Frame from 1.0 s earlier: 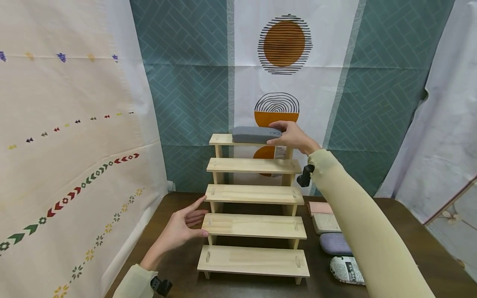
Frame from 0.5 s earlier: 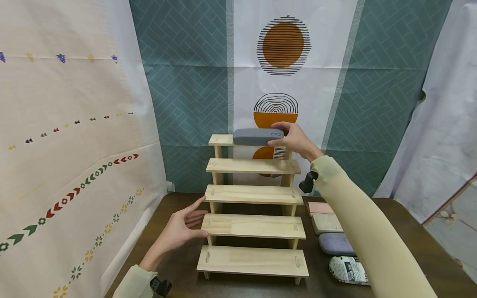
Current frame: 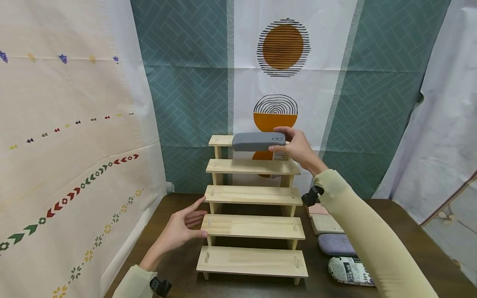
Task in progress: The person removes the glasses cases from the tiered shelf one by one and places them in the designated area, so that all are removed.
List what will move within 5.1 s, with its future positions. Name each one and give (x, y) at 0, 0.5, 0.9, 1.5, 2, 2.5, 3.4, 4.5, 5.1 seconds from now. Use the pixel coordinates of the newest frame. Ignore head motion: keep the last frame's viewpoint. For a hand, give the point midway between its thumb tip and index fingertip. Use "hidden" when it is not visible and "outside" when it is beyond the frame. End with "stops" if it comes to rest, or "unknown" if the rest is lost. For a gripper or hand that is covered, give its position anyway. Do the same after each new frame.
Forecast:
gray glasses case: (259, 142) (262, 149) (272, 158) (297, 174) (320, 193) (345, 206) (397, 230) (410, 248) (411, 248)
right hand: (270, 139) (275, 147) (286, 156) (310, 174) (334, 194) (361, 208) (410, 230) (420, 244) (424, 250)

